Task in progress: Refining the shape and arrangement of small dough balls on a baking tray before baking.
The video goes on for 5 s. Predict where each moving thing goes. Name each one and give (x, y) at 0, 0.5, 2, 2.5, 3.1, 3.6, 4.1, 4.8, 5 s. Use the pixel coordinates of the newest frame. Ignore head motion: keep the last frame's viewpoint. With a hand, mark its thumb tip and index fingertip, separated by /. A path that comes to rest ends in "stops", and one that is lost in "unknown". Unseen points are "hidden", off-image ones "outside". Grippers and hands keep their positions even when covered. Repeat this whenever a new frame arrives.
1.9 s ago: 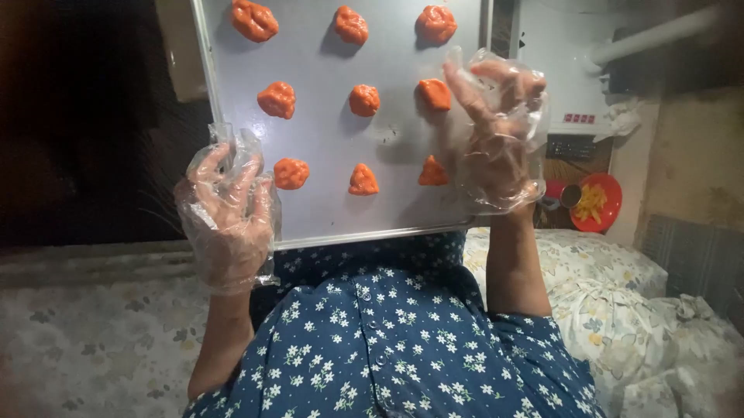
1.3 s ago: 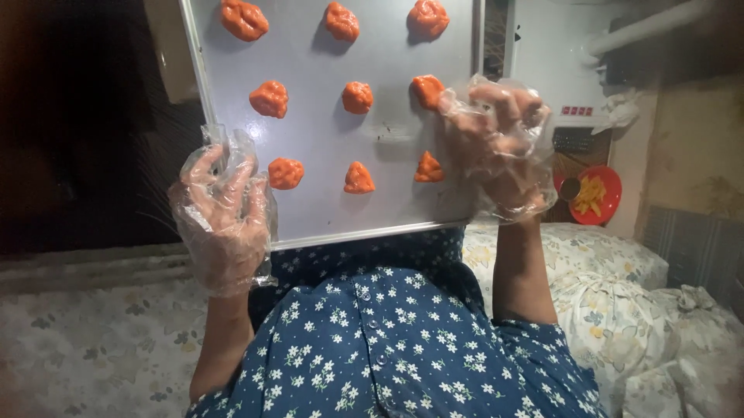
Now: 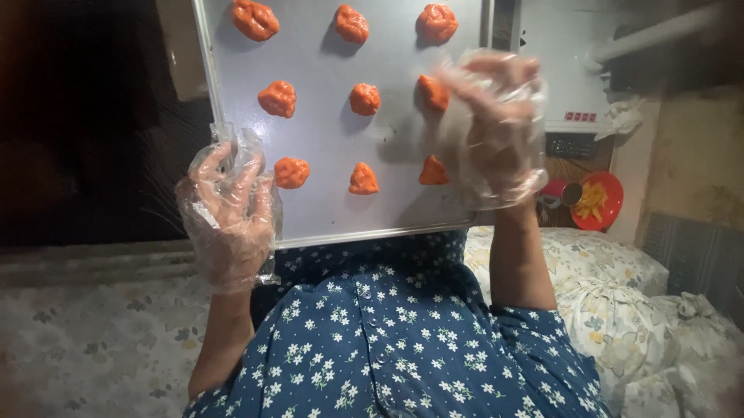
right hand: (435, 114)/(437, 70) (444, 91)/(432, 77) (430, 83)/(434, 87) (488, 98)/(469, 73) (458, 89)/(469, 67) (420, 82)/(431, 91) (464, 120)/(455, 108) (429, 99)/(451, 85) (428, 109)/(451, 87)

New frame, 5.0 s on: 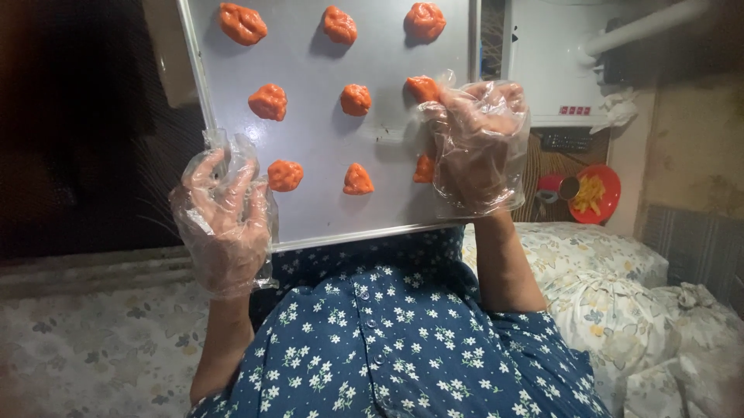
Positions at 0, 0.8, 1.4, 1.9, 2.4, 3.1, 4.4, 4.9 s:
right hand: (418, 107)/(440, 84) (444, 103)/(436, 88) (452, 88)/(410, 71) (409, 74)/(423, 54) (458, 71)/(458, 72) (429, 102)/(418, 81) (453, 123)/(457, 119) (454, 119)/(447, 104)

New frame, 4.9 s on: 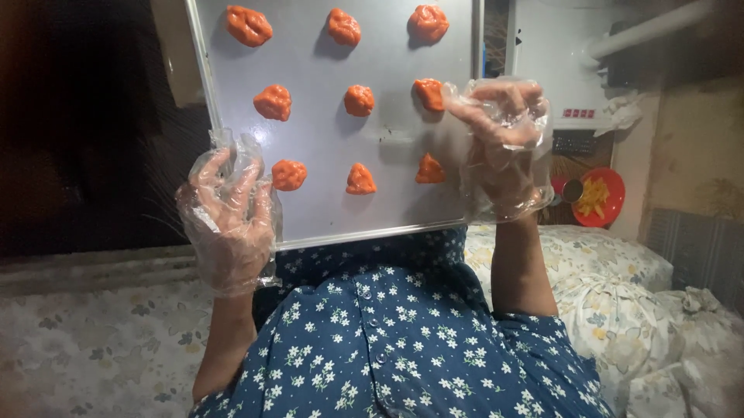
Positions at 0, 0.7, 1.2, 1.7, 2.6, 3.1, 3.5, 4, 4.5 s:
right hand: (457, 123)/(450, 108) (432, 103)/(445, 87) (466, 99)/(459, 87) (444, 96)/(434, 89) (436, 86)/(443, 74) (444, 94)/(439, 91) (472, 132)/(452, 105) (445, 99)/(444, 82) (421, 171)/(434, 147)

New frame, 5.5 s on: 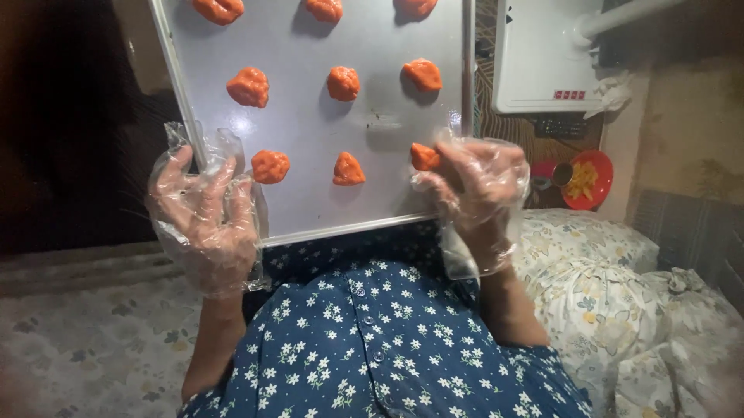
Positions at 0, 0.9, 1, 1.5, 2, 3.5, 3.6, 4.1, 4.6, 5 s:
right hand: (424, 173)/(446, 137) (441, 168)/(446, 157) (432, 169)/(439, 164) (430, 156)/(430, 151) (412, 147)/(418, 131) (426, 151)/(424, 147) (436, 152)/(429, 144) (414, 150)/(412, 140) (451, 141)/(440, 130) (446, 155)/(445, 157)

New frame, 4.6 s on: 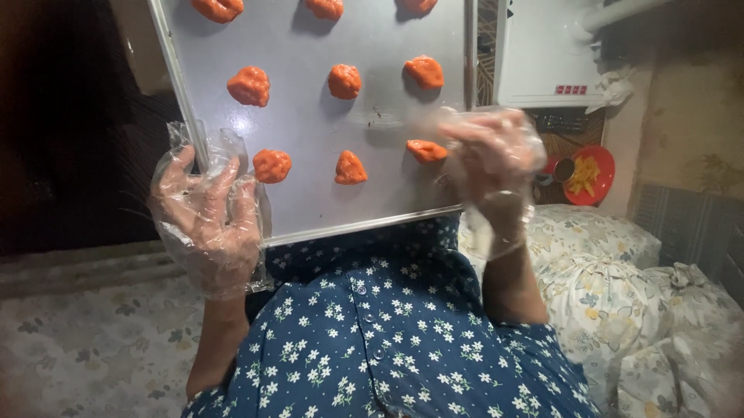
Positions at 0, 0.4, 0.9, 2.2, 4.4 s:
right hand: (453, 139)/(442, 128) (449, 154)/(448, 156) (432, 143)/(424, 146) (450, 157)/(451, 150) (503, 180)/(469, 178)

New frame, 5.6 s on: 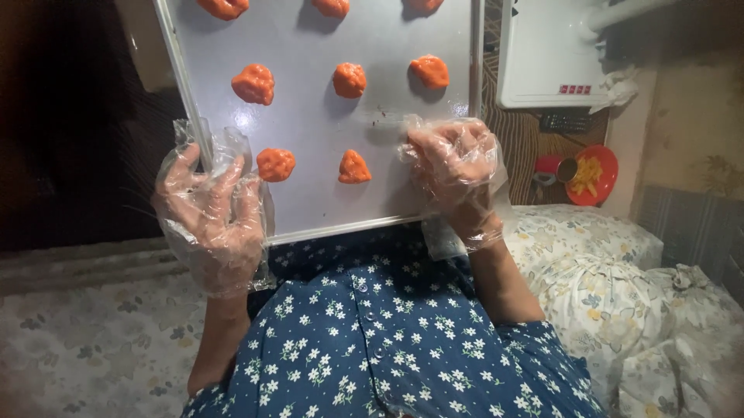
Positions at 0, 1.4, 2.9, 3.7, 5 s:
right hand: (409, 141)/(410, 132) (442, 139)/(414, 136) (457, 156)/(441, 157) (446, 156)/(446, 144) (408, 131)/(413, 134)

